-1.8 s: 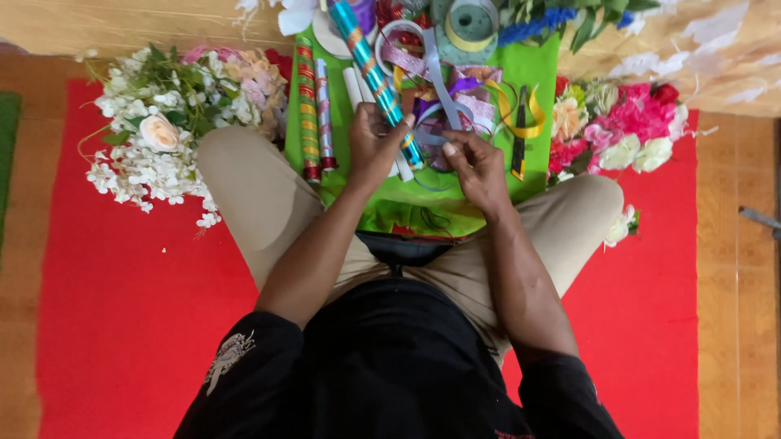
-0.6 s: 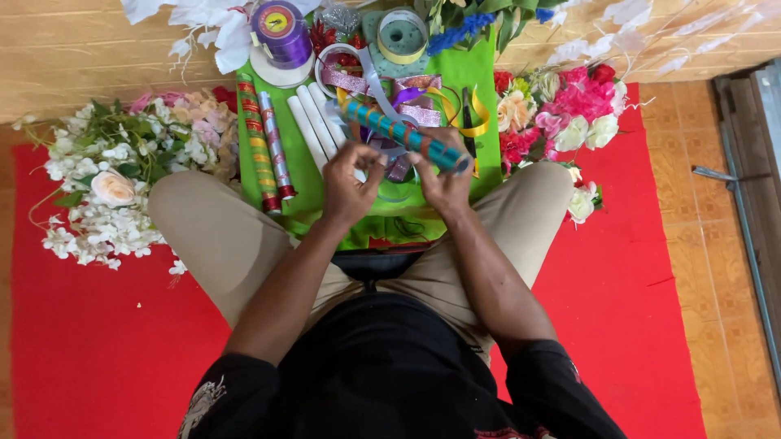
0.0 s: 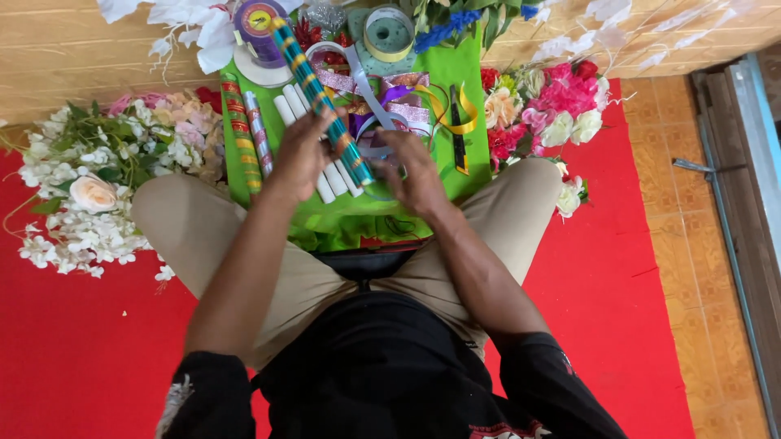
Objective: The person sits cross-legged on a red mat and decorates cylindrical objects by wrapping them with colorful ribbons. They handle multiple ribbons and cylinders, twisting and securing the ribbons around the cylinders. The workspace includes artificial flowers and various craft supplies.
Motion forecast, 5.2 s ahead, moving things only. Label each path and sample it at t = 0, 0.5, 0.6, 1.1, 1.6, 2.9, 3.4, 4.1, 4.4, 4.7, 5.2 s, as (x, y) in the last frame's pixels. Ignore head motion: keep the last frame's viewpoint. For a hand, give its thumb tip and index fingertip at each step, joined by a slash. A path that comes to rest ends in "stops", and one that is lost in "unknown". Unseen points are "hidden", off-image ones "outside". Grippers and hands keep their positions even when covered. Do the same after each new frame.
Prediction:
teal tube with gold spiral ribbon: (322, 104) (284, 96) (294, 104) (297, 104) (292, 107) (317, 117) (326, 126) (267, 97) (249, 93) (232, 90) (311, 122)
thin red ribbon: hidden (432, 155) (428, 155) (426, 147) (456, 107) (353, 146) (349, 143) (369, 105) (379, 107) (376, 102) (390, 132)
left hand: (324, 106)/(339, 108) (303, 110)/(301, 117) (306, 111)/(304, 122) (313, 114)/(311, 127) (303, 114)/(311, 117) (318, 120)/(338, 125) (331, 134)/(347, 134) (271, 106)/(290, 100) (257, 100)/(271, 95) (239, 95)/(254, 89) (325, 138)/(330, 134)
right hand: (376, 161)/(378, 136) (445, 141)/(441, 133) (436, 138)/(433, 130) (428, 143)/(429, 136) (467, 103)/(471, 95) (362, 140)/(355, 132) (357, 152)/(344, 145) (440, 95)/(435, 82) (490, 94)/(486, 83) (489, 96)/(487, 86) (448, 113)/(446, 103)

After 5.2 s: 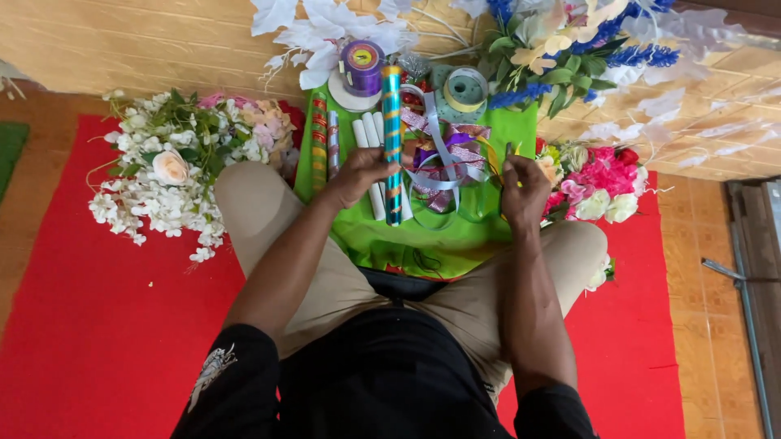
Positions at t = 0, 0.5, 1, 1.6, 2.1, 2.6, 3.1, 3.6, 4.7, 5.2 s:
teal tube with gold spiral ribbon: (392, 146) (431, 183) (436, 193) (427, 182) (395, 151) (379, 139) (393, 162) (408, 175) (412, 190) (391, 163)
thin red ribbon: (454, 171) (443, 187) (444, 197) (451, 181) (447, 163) (449, 162) (451, 166) (451, 166) (448, 175) (446, 181)
left hand: (401, 162)/(404, 161) (431, 204)/(439, 196) (436, 213)/(445, 207) (432, 199)/(438, 195) (404, 159)/(413, 157) (395, 149)/(396, 151) (411, 166)/(408, 131) (410, 174)/(420, 149) (413, 187)/(418, 175) (381, 142)/(409, 146)
right hand: (506, 166)/(506, 157) (456, 180)/(444, 170) (449, 190)/(437, 182) (475, 176)/(475, 166) (476, 170)/(476, 164) (473, 175)/(476, 164) (471, 177)/(470, 170) (468, 178)/(467, 172) (454, 184)/(452, 176) (454, 182)/(452, 176)

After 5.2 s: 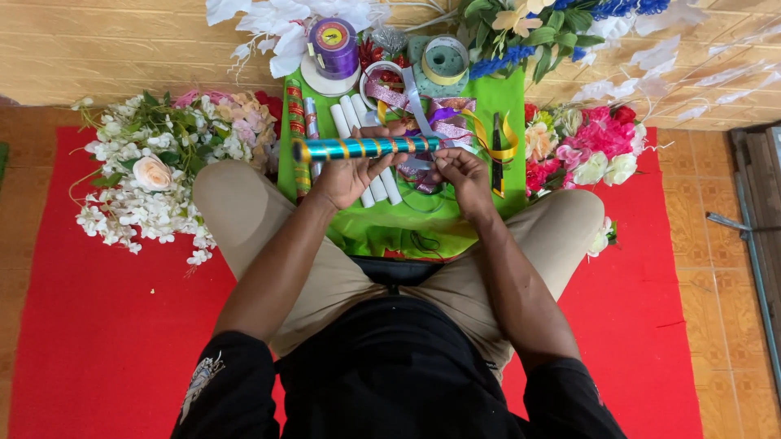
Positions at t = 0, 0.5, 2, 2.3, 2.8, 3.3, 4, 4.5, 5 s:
teal tube with gold spiral ribbon: (369, 148) (368, 153) (402, 211) (403, 214) (398, 215) (397, 207) (397, 207) (396, 204) (406, 216)
left hand: (356, 127)/(386, 128) (358, 129)/(390, 136) (419, 177)/(427, 177) (422, 169)/(430, 187) (416, 160)/(426, 189) (408, 157)/(424, 185) (403, 157)/(426, 180) (396, 154)/(416, 175) (434, 181)/(439, 198)
right hand: (438, 161)/(436, 154) (451, 153)/(439, 159) (437, 164)/(437, 161) (429, 169)/(434, 164) (421, 177)/(427, 168) (431, 168)/(431, 167) (437, 164)/(438, 166) stops

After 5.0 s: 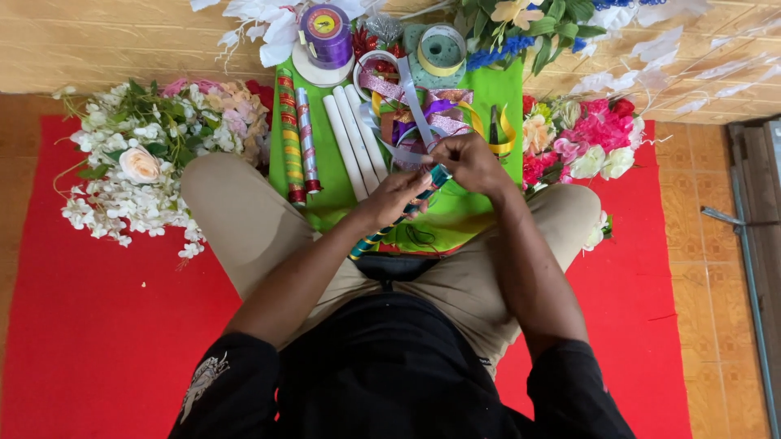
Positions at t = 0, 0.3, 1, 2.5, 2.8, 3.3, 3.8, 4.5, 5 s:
left hand: (429, 175)/(435, 193) (433, 181)/(432, 196) (422, 167)/(426, 186) (402, 151)/(423, 176) (399, 150)/(423, 175) (405, 154)/(432, 178) (437, 182)/(440, 187) (416, 154)/(422, 174) (401, 152)/(420, 172)

